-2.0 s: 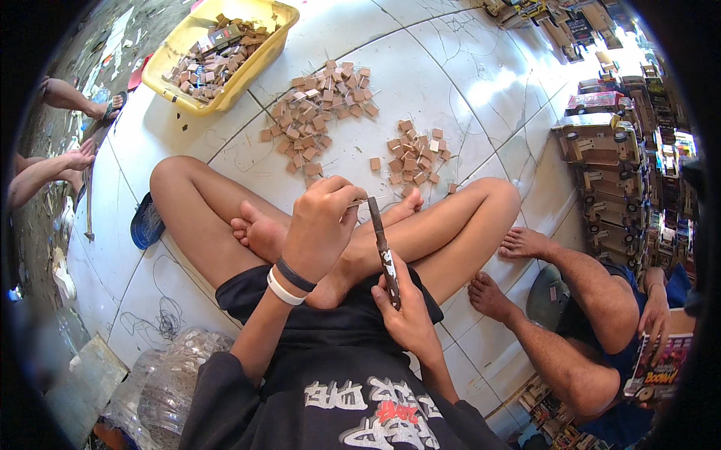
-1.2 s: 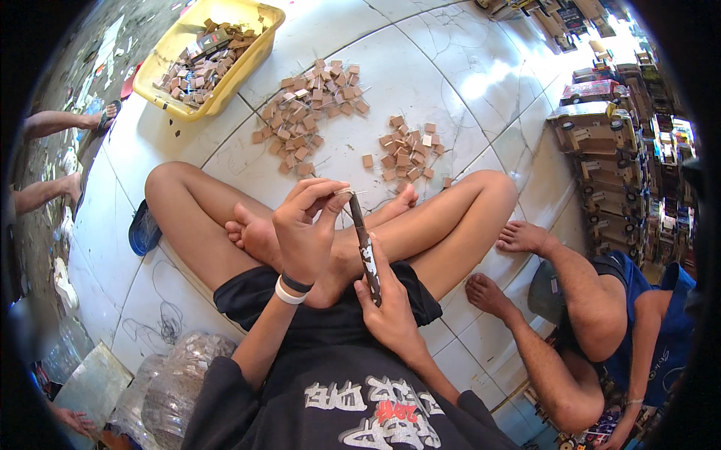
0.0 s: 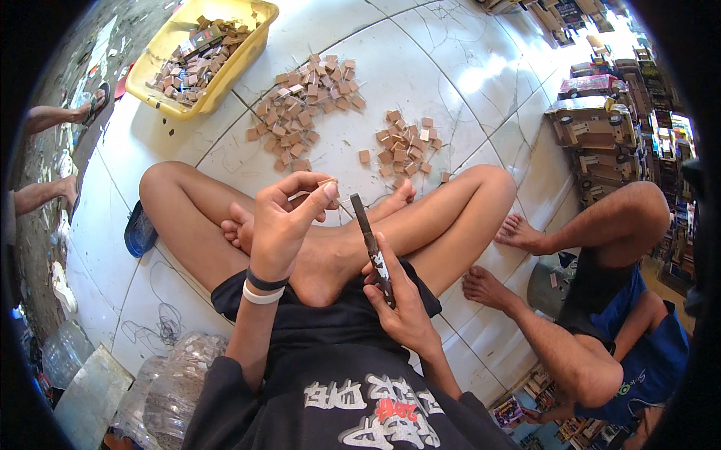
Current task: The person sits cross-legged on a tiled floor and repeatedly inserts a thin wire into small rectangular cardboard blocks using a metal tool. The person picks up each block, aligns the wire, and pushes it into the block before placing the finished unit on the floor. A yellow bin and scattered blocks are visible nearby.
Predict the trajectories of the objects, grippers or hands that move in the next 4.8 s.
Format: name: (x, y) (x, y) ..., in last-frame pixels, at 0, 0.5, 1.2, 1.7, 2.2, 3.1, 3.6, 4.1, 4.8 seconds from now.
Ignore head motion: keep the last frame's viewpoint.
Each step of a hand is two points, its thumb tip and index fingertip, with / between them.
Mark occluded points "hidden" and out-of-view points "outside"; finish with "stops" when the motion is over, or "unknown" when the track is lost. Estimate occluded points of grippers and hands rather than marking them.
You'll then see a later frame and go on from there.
metal pliers with worn handles: (373, 249) (373, 251) (373, 261) (368, 269) (364, 262) (367, 259) (371, 262) (419, 242) (385, 244)
small cardboard block with wire: (328, 182) (329, 192) (344, 193) (337, 197) (332, 184) (347, 203) (354, 211) hidden hidden
left hand: (332, 189)/(333, 182) (351, 199)/(352, 178) (356, 202)/(360, 182) (351, 209)/(353, 186) (328, 189)/(332, 170) (345, 211)/(347, 192) (351, 217)/(355, 199) (359, 185)/(359, 162) (317, 183)/(318, 169)
right hand: (365, 287)/(380, 232) (364, 294)/(375, 239) (386, 309)/(360, 260) (378, 317)/(354, 268) (364, 308)/(352, 266) (366, 305)/(353, 269) (351, 308)/(354, 303) (397, 267)/(399, 247) (371, 284)/(374, 260)

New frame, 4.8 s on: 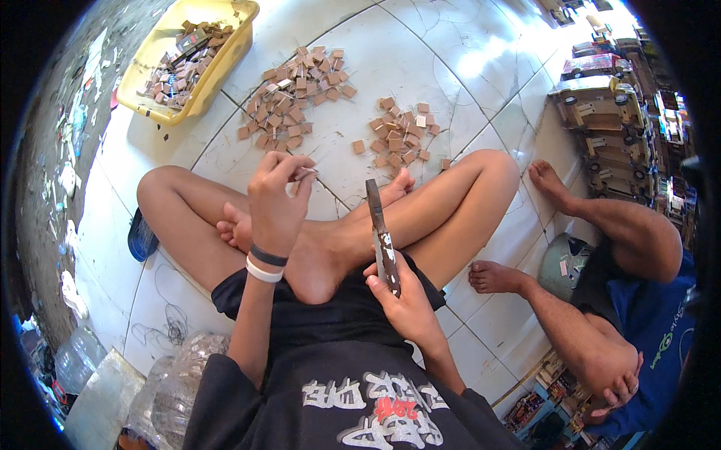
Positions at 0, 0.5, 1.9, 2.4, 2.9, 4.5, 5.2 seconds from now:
metal pliers with worn handles: (383, 236) (371, 243) (353, 239) (389, 228) (369, 242) (369, 255) (376, 241)
small cardboard block with wire: (304, 171) (330, 195) (323, 188) (292, 169) (309, 177) (328, 182) (331, 179)
left hand: (309, 178)/(309, 164) (330, 197)/(338, 187) (327, 192)/(325, 175) (293, 174)/(299, 167) (309, 182)/(318, 179) (340, 191)/(348, 168) (329, 190)/(331, 172)
right hand: (370, 278)/(373, 253) (365, 283)/(369, 254) (361, 278)/(369, 221) (370, 268)/(390, 218) (360, 283)/(372, 227) (372, 309)/(341, 263) (371, 286)/(360, 252)

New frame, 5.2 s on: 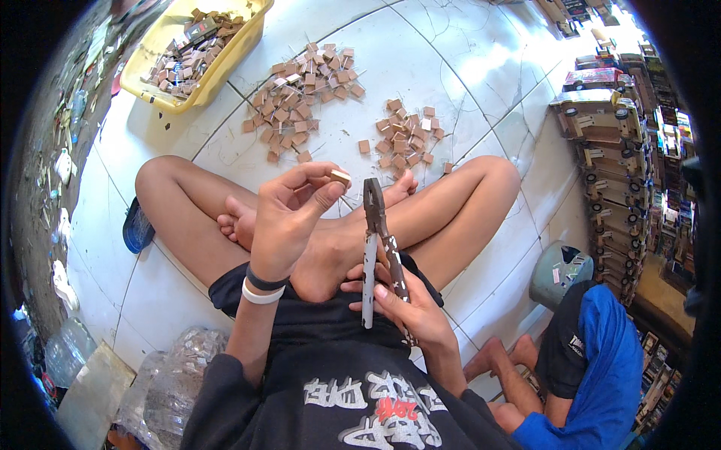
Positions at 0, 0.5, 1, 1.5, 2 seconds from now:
metal pliers with worn handles: (380, 241) (375, 242) (375, 241) (385, 239) (411, 230)
small cardboard block with wire: (340, 177) (350, 188) (352, 188) (365, 205) hidden
left hand: (338, 188)/(340, 170) (347, 198)/(350, 180) (348, 199)/(351, 182) (357, 208)/(366, 189) (350, 155)/(346, 139)
right hand: (375, 286)/(363, 251) (374, 294)/(356, 268) (362, 293)/(348, 281) (364, 275)/(365, 275) (390, 257)/(383, 244)

